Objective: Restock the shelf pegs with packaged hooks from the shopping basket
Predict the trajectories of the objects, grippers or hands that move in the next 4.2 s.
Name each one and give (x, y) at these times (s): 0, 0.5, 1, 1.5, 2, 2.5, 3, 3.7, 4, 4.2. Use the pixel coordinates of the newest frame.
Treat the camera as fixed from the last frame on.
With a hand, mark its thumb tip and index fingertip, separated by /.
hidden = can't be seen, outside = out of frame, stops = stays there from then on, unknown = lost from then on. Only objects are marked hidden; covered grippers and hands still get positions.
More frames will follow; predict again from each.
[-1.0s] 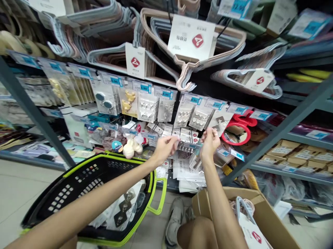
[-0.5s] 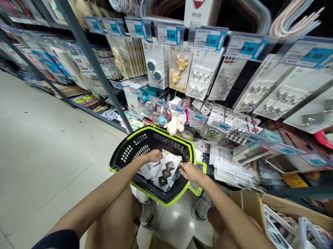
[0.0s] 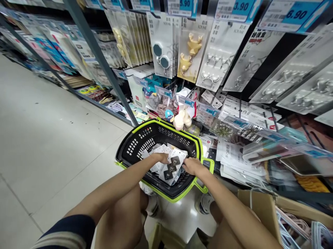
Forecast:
white pack of small silver hooks: hidden hidden hidden (150, 149) (180, 137) (183, 144) (188, 138) (213, 126) (256, 124) (308, 117)
left hand: (169, 164)/(167, 158) (158, 160)/(156, 157) unknown
right hand: (183, 165)/(185, 165) (186, 168)/(187, 169) (182, 167)/(182, 168) (179, 166)/(180, 147) (187, 153)/(184, 151) (188, 152)/(187, 154) (195, 147)/(192, 147) (216, 145)/(214, 139) (267, 148)/(253, 143) (319, 142)/(296, 134)

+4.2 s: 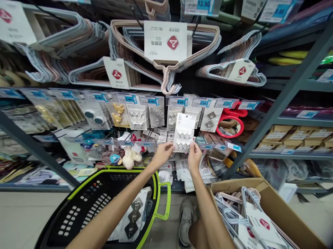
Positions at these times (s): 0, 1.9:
white pack of small silver hooks: (184, 133) (192, 118)
left hand: (177, 146)/(178, 145) (192, 127)/(189, 130)
right hand: (192, 143)/(189, 142) (202, 123)/(201, 124)

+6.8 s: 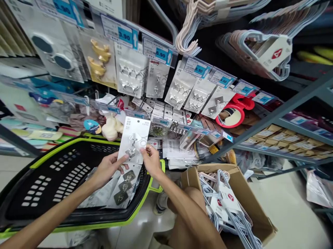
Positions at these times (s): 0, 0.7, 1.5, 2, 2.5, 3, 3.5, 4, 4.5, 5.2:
pack of two diamond-shaped hooks: (134, 141) (133, 140) (113, 147) (116, 147) (116, 147) (117, 148) (120, 147) (130, 141) (169, 121) (226, 110)
left hand: (129, 157)/(128, 159) (127, 156)/(127, 159) (120, 153)/(129, 151) (112, 148)/(127, 147) (111, 148)/(125, 148) (112, 149)/(126, 148) (117, 149)/(127, 151) (124, 153)/(126, 154) (162, 134)/(161, 125) (220, 120)/(216, 109)
right hand: (140, 148)/(138, 148) (136, 151)/(137, 147) (119, 172)/(114, 159) (121, 169)/(114, 161) (123, 170)/(113, 161) (123, 170)/(113, 161) (120, 171)/(117, 161) (133, 153)/(133, 149) (172, 135)/(173, 131) (228, 121)/(229, 117)

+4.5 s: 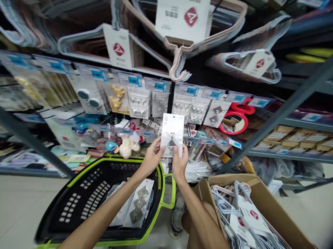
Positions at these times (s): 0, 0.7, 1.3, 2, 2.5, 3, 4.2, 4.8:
pack of two diamond-shaped hooks: (172, 136) (221, 118) (220, 120) (224, 118) (226, 119) (225, 119) (217, 113) (217, 117)
left hand: (167, 148)/(166, 140) (220, 128)/(215, 119) (222, 130)/(214, 120) (226, 126)/(216, 115) (230, 128)/(220, 117) (228, 127)/(220, 116) (211, 125)/(209, 126) (232, 101)/(229, 104)
right hand: (176, 147)/(177, 144) (229, 128)/(231, 125) (230, 129)/(234, 124) (235, 125)/(239, 119) (238, 127)/(241, 121) (236, 126)/(239, 121) (223, 130)/(222, 126) (252, 100)/(243, 105)

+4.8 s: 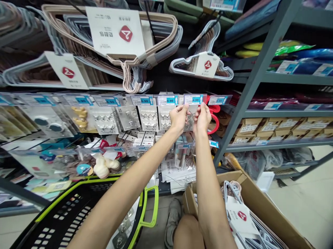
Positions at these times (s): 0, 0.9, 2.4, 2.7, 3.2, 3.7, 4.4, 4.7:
white pack of five silver hooks: hidden hidden hidden (101, 186) (105, 175) (109, 167) (103, 170) (96, 180)

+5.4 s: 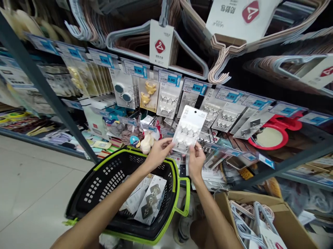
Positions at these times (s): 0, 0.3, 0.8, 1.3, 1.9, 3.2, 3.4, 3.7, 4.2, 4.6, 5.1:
white pack of five silver hooks: (188, 131) (214, 119) (214, 116) (215, 120) (207, 114) stops
left hand: (176, 143)/(177, 141) (203, 129)/(202, 128) (207, 127)/(204, 127) (209, 131)/(207, 131) (201, 122)/(199, 122) (175, 140)/(176, 142) (145, 184)/(143, 183) (140, 194)/(138, 192) (139, 196)/(136, 194) (137, 191)/(134, 188) (128, 197)/(133, 194)
right hand: (191, 144)/(191, 138) (218, 131)/(217, 125) (225, 128)/(223, 122) (226, 129)/(224, 126) (215, 125)/(212, 125) (206, 144)/(201, 143) (167, 175)/(166, 175) (164, 185)/(165, 185) (158, 199)/(159, 198) stops

